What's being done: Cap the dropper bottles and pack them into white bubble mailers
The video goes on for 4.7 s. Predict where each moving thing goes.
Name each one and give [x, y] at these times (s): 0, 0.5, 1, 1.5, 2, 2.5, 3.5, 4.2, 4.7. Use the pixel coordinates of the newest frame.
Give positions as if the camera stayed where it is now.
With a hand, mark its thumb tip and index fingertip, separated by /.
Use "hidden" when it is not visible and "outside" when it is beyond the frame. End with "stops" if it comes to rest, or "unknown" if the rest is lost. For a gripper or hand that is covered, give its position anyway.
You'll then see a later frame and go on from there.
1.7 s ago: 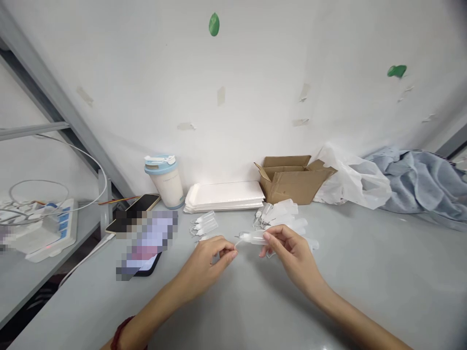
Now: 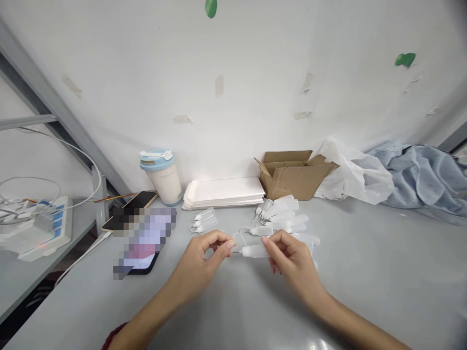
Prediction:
translucent dropper bottle: [255, 251] [259, 246] [259, 245] [258, 250] [260, 256] [258, 253] [218, 241] hidden hidden
translucent dropper bottle: [262, 231] [262, 231] [262, 231] [262, 231] [262, 231] [262, 231] [260, 232] [259, 234] [255, 241]
left hand: [234, 245]/[233, 259] [236, 246]/[235, 261] [237, 247]/[235, 261] [237, 249]/[235, 266] [243, 259]/[241, 275] [243, 252]/[243, 270] [201, 243]/[194, 259] [209, 240]/[212, 241] [232, 247]/[235, 251]
right hand: [262, 240]/[270, 258] [267, 229]/[278, 250] [268, 229]/[280, 251] [267, 233]/[278, 254] [267, 236]/[279, 256] [267, 236]/[279, 255] [264, 236]/[256, 234] [267, 237]/[256, 234] [263, 245]/[251, 237]

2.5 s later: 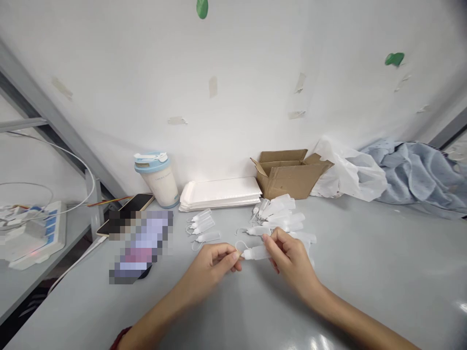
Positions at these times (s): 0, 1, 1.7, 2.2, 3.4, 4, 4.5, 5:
translucent dropper bottle: [255, 253] [215, 242] hidden hidden [212, 236] stops
translucent dropper bottle: [258, 230] [257, 232] [256, 234] [252, 241] [249, 249] [247, 253] [246, 259] [245, 253]
left hand: [240, 253]/[241, 271] [199, 245]/[191, 261] [207, 242]/[210, 242] [229, 248]/[232, 252] [232, 250]/[233, 269] [235, 254]/[232, 273] [235, 260]/[234, 275] [234, 264]/[237, 270]
right hand: [264, 236]/[276, 255] [262, 236]/[254, 234] [264, 236]/[253, 234] [260, 245]/[248, 237] [266, 252]/[245, 246] [269, 258]/[244, 252] [265, 262]/[241, 258] [259, 259]/[239, 253]

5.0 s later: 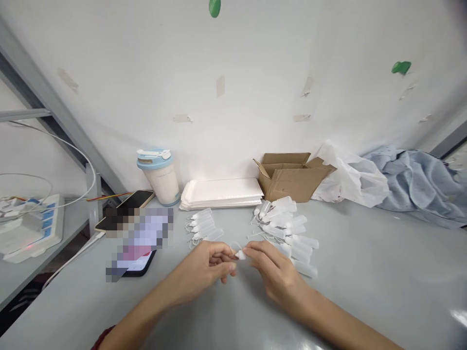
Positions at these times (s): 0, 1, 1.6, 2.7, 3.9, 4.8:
translucent dropper bottle: [247, 255] [212, 246] hidden hidden [195, 248] [195, 248]
translucent dropper bottle: hidden hidden hidden [279, 223] [268, 244] [261, 259]
left hand: [235, 266]/[238, 271] [202, 254]/[202, 214] [187, 250]/[195, 216] [210, 243]/[210, 216] [240, 255]/[245, 246] [239, 256]/[245, 267]
right hand: [261, 261]/[241, 255] [208, 268]/[195, 218] [195, 276]/[189, 222] [268, 222]/[265, 221] [267, 244]/[260, 250] [261, 260]/[252, 257]

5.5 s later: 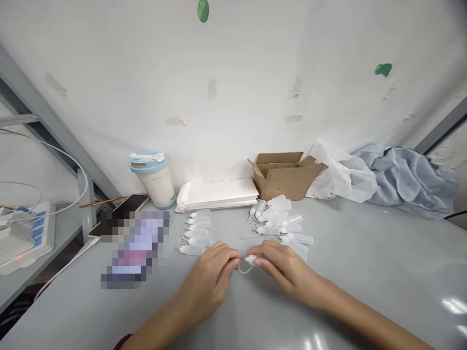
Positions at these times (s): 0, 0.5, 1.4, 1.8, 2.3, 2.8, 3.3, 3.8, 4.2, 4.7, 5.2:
translucent dropper bottle: [258, 261] [255, 271] [257, 265] [256, 265] [213, 246] [194, 243] [200, 237] stops
translucent dropper bottle: [269, 230] [269, 230] [269, 230] [269, 230] [269, 230] [269, 230] [269, 230] [268, 231] [262, 231] [256, 244] [256, 247]
left hand: [235, 260]/[242, 269] [222, 277]/[234, 285] [233, 257]/[236, 269] [234, 262]/[237, 271] [195, 239]/[193, 251] [182, 236]/[176, 249] [187, 224]/[189, 226] [208, 231]/[208, 240] [224, 241]/[227, 239] [230, 243]/[230, 265] [233, 256]/[232, 270]
right hand: [257, 259]/[247, 261] [250, 272]/[242, 264] [247, 274]/[239, 251] [247, 276]/[240, 253] [254, 269]/[242, 258] [262, 246]/[259, 251] [276, 230]/[269, 229] [273, 232]/[263, 227] [267, 235]/[258, 228] [267, 248]/[254, 243] [269, 251]/[254, 247]

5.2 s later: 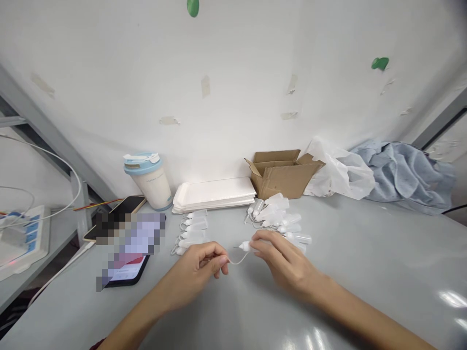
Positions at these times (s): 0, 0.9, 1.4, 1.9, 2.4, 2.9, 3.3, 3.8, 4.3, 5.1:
translucent dropper bottle: [252, 247] [248, 255] [247, 259] [245, 271] [245, 264] [246, 277] [203, 221] [194, 226] stops
translucent dropper bottle: hidden hidden hidden [295, 265] [295, 265] [295, 265] [294, 265] [293, 264] [291, 263] [268, 282]
left hand: [229, 257]/[228, 272] [229, 259]/[229, 271] [229, 264]/[230, 277] [226, 276]/[228, 293] [224, 255]/[230, 275] [236, 279]/[228, 300] [191, 221]/[187, 235] [179, 222]/[172, 239] [199, 227]/[199, 221] [241, 273]/[244, 285]
right hand: [265, 251]/[250, 247] [262, 262]/[246, 256] [263, 262]/[245, 260] [252, 279]/[244, 278] [259, 268]/[243, 267] [259, 279]/[245, 283] [266, 250]/[256, 254] [269, 240]/[276, 252] [292, 267]/[301, 270] [270, 290]/[274, 291]

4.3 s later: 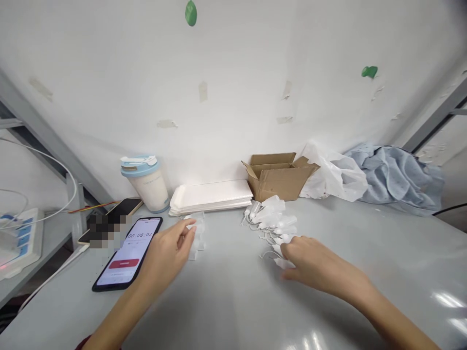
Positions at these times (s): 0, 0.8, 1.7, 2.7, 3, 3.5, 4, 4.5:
translucent dropper bottle: [287, 264] [264, 283] [261, 286] [259, 287] [251, 260] [249, 262] [250, 258] [225, 239]
left hand: [196, 229]/[196, 224] [237, 274]/[240, 287] [240, 273]/[240, 290] [241, 286]/[241, 305] [231, 261]/[234, 275] [231, 262]/[234, 273] [228, 263]/[231, 268] [206, 235]/[204, 249]
right hand: [288, 269]/[297, 272] [266, 292]/[270, 293] [254, 293]/[260, 299] [251, 295]/[267, 298] [246, 277]/[245, 258] [247, 271]/[246, 261] [254, 263]/[244, 254] [255, 253]/[246, 244]

